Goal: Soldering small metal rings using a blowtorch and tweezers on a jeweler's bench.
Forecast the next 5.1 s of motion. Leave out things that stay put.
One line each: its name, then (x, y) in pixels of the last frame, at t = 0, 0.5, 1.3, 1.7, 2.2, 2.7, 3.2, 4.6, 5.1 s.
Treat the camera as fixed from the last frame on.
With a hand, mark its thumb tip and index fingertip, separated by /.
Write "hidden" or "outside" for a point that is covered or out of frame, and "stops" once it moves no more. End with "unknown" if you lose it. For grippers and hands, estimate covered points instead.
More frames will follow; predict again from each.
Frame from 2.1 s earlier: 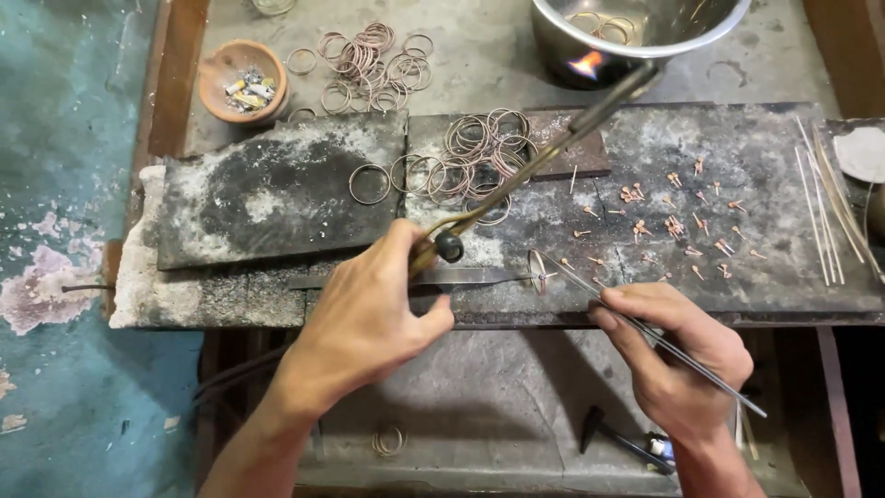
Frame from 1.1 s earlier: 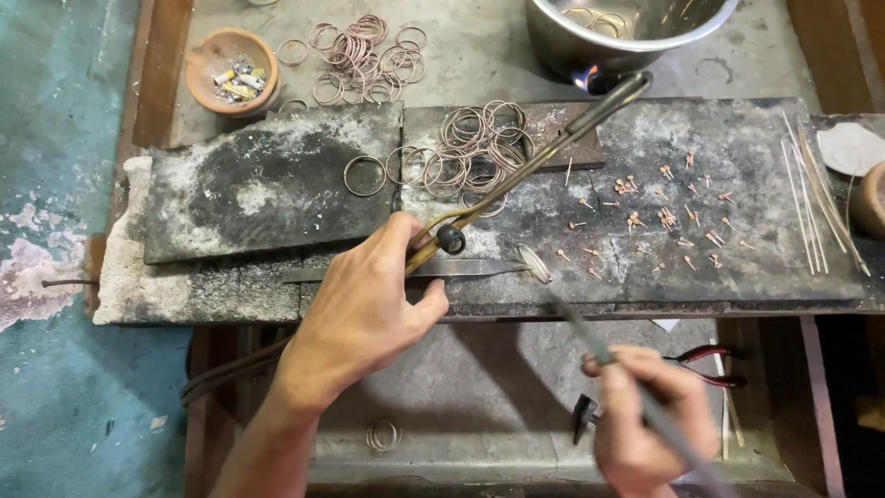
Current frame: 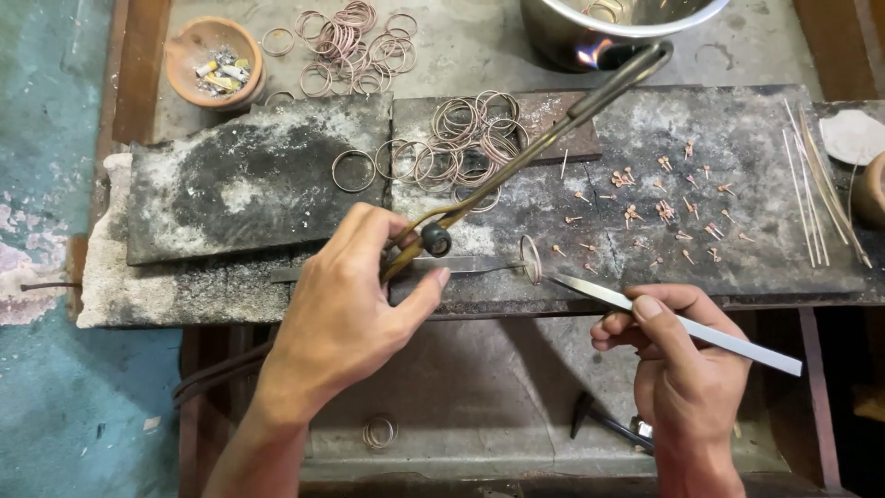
brass blowtorch: (514, 163) (437, 170) (398, 340) (395, 339) (322, 276) (324, 288) (332, 297) (392, 319) (391, 319)
long steel tweezers: (678, 324) (693, 352) (620, 389) (612, 387) (747, 223) (723, 174) (749, 260) (667, 314) (666, 313)
left hand: (442, 277)/(414, 248) (369, 283)/(298, 252) (254, 396)/(216, 357) (240, 401)/(210, 358) (173, 366)/(153, 323) (165, 365)/(159, 323) (177, 369)/(169, 322) (240, 383)/(183, 316) (242, 382)/(189, 314)
right hand: (643, 301)/(631, 296) (654, 323)/(673, 304) (596, 375)/(608, 360) (592, 380)/(601, 365) (686, 196)/(691, 183) (659, 161)/(664, 155) (690, 231)/(708, 210) (650, 323)/(664, 304) (648, 325)/(663, 303)

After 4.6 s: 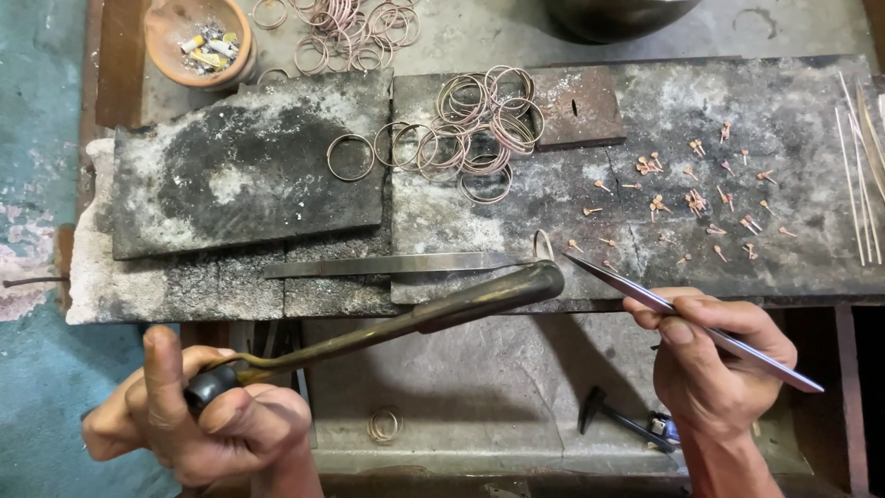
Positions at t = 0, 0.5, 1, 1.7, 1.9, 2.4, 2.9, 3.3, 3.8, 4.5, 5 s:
brass blowtorch: (387, 329) (385, 330) (388, 328) (384, 321) (347, 292) (335, 295) (339, 300) (342, 298) (341, 300) (337, 308) (345, 311)
long steel tweezers: (691, 322) (691, 322) (693, 323) (692, 323) (749, 302) (728, 219) (759, 323) (742, 340) (741, 340) (692, 357) (642, 366)
tiny copper pin: (574, 245) (574, 245) (574, 245) (574, 245) (574, 245) (574, 245) (574, 245) (574, 245) (563, 260) (557, 272) (553, 277)
left hand: (217, 407)/(154, 331) (218, 406)/(161, 329) (219, 403)/(161, 326) (211, 408)/(151, 329) (185, 396)/(124, 328) (169, 396)/(122, 321) (177, 400)/(128, 322) (189, 386)/(139, 322) (193, 375)/(143, 318) (183, 389)/(133, 323) (187, 396)/(136, 323)
right hand: (671, 332)/(688, 312) (669, 334)/(688, 311) (668, 333)/(686, 313) (670, 332)/(688, 310) (706, 280)/(724, 265) (667, 189)/(684, 179) (710, 291)/(729, 284) (691, 318)/(710, 301) (673, 325)/(686, 314) (667, 340)/(675, 324) (633, 353)/(633, 342)

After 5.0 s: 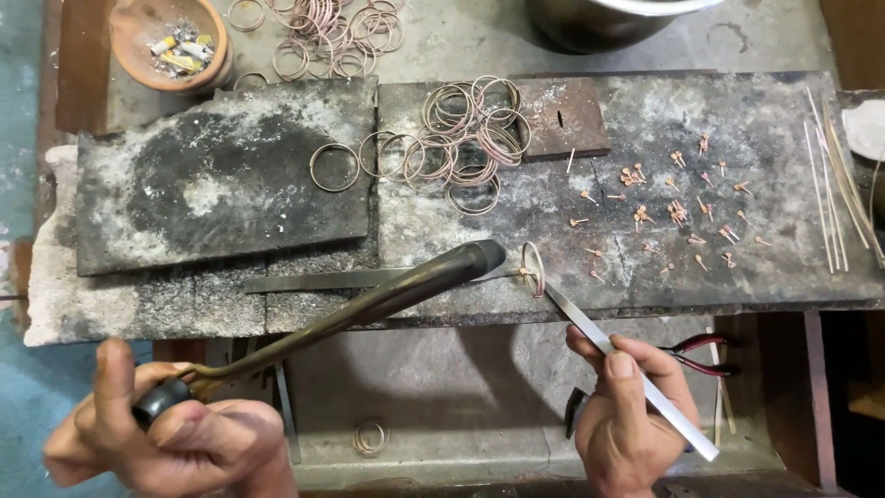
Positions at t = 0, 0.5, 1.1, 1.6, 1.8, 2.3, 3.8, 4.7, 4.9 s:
brass blowtorch: (332, 324) (348, 318) (366, 329) (375, 340) (375, 342) (373, 342) (373, 342) (375, 348) (375, 349)
long steel tweezers: (629, 371) (721, 351) (711, 327) (688, 331) (685, 333) (679, 331) stops
tiny copper pin: (541, 282) (581, 266) (589, 274) hidden hidden hidden hidden hidden hidden
left hand: (165, 422)/(106, 344) (155, 410)/(108, 322) (182, 407)/(144, 325) (182, 413)/(141, 330) (185, 410)/(141, 331) (189, 412)/(141, 334) (189, 411)/(140, 332) (188, 414)/(149, 343) (185, 413)/(149, 342)
right hand: (620, 357)/(619, 347) (689, 342)/(700, 326) (674, 331)/(682, 296) (664, 337)/(677, 314) (669, 336)/(675, 317) (655, 334)/(662, 315) stops

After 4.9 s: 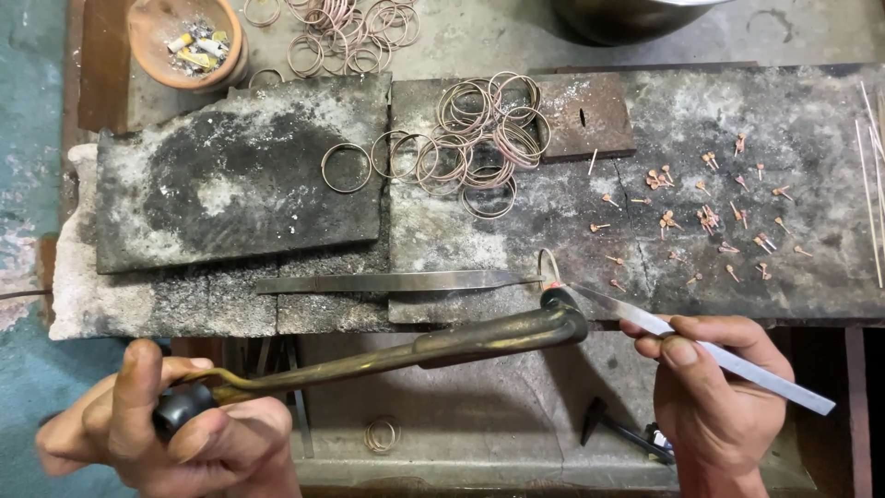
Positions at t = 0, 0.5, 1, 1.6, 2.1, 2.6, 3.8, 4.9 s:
brass blowtorch: (382, 360) (381, 359) (376, 357) (376, 322) (395, 323) (398, 325) (413, 313) (390, 332)
long steel tweezers: (702, 349) (702, 347) (702, 346) (709, 352) (698, 371) (699, 369) (692, 364) (692, 376)
left hand: (189, 424)/(154, 350) (195, 425)/(152, 351) (189, 432)/(138, 355) (202, 397)/(173, 319) (233, 386)/(207, 312) (232, 389)/(210, 312) (254, 393)/(218, 316) (219, 395)/(208, 322)
right hand: (676, 349)/(685, 328) (677, 348)/(687, 328) (676, 349)/(686, 327) (698, 358)/(694, 327) (664, 371)/(680, 347) (661, 366)/(677, 350) (663, 365)/(677, 345) (655, 372)/(666, 355)

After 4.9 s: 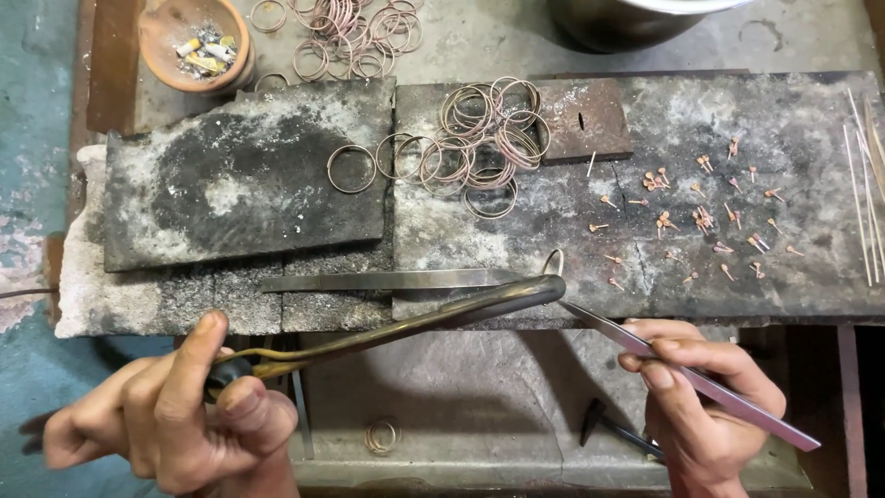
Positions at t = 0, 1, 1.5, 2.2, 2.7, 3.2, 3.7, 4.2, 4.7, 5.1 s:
brass blowtorch: (394, 329) (395, 330) (375, 315) (337, 309) (310, 331) (275, 310) (237, 282) (180, 262) (195, 256) (256, 266)
long steel tweezers: (689, 373) (685, 375) (692, 376) (667, 394) (697, 357) (813, 328) (828, 197) (683, 171) (780, 147) (752, 294)
small metal ring: (553, 266) (555, 267) (549, 275) (549, 275) (552, 274) (628, 234) hidden hidden hidden hidden
small metal ring: hidden hidden hidden hidden hidden hidden hidden (515, 140) (555, 137) (546, 260)
left hand: (229, 389)/(217, 319) (226, 390)/(218, 318) (212, 391)/(184, 322) (162, 391)/(144, 321) (126, 437)/(98, 351) (75, 438)/(65, 346) (39, 438)/(34, 343) (36, 417)/(13, 355) (56, 409)/(30, 347) (110, 380)/(82, 343)
right hand: (653, 370)/(663, 354) (642, 368)/(657, 358) (661, 376)/(666, 357) (620, 373)/(626, 362) (681, 345)/(661, 324) (768, 277)/(769, 273) (720, 138)/(713, 132) (620, 162)/(630, 139) (705, 136)/(707, 129) (673, 287)/(681, 260)

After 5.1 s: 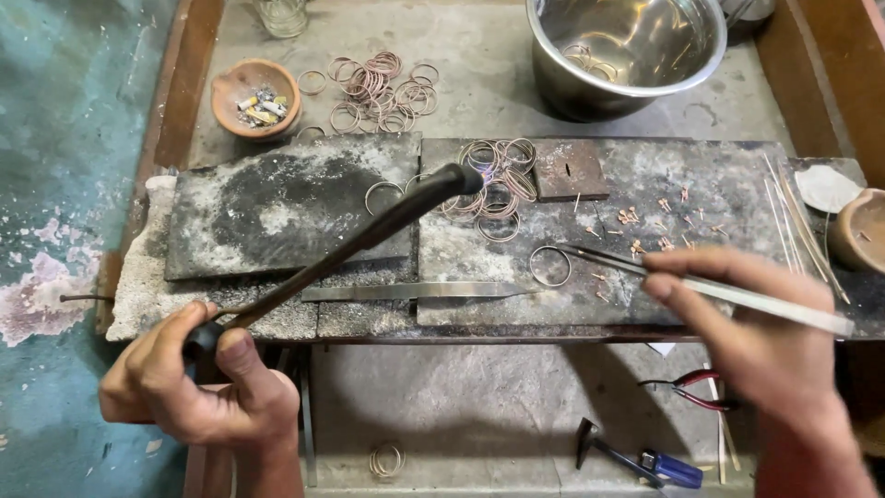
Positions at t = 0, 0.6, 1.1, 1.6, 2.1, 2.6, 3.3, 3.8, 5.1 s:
brass blowtorch: (332, 259) (461, 195) (542, 208) (543, 206) (544, 213) (545, 215) (543, 214) (482, 169) (418, 346)
long steel tweezers: (705, 288) (665, 344) (653, 348) (639, 349) (652, 359) (656, 352) (659, 344) (739, 252) (692, 351)
small metal ring: (550, 266) (548, 262) (554, 283) (543, 289) stops
short solder wire: (577, 203) (577, 203) (577, 203) (577, 203) (577, 203) (577, 203) (577, 203) (577, 203) (561, 297)
left hand: (227, 335)/(195, 312) (394, 299)/(365, 276) (456, 301)/(450, 273) (456, 301)/(447, 272) (463, 305)/(450, 279) (463, 308)/(452, 281) (461, 302)/(449, 276) (416, 304)/(362, 260) (288, 392)/(258, 346)
right hand: (648, 286)/(652, 266) (629, 332)/(632, 316) (650, 346)/(642, 330) (639, 348)/(632, 335) (651, 354)/(641, 341) (644, 337)/(632, 330) (640, 328)/(628, 324) (694, 237)/(695, 225) (675, 361)/(690, 340)

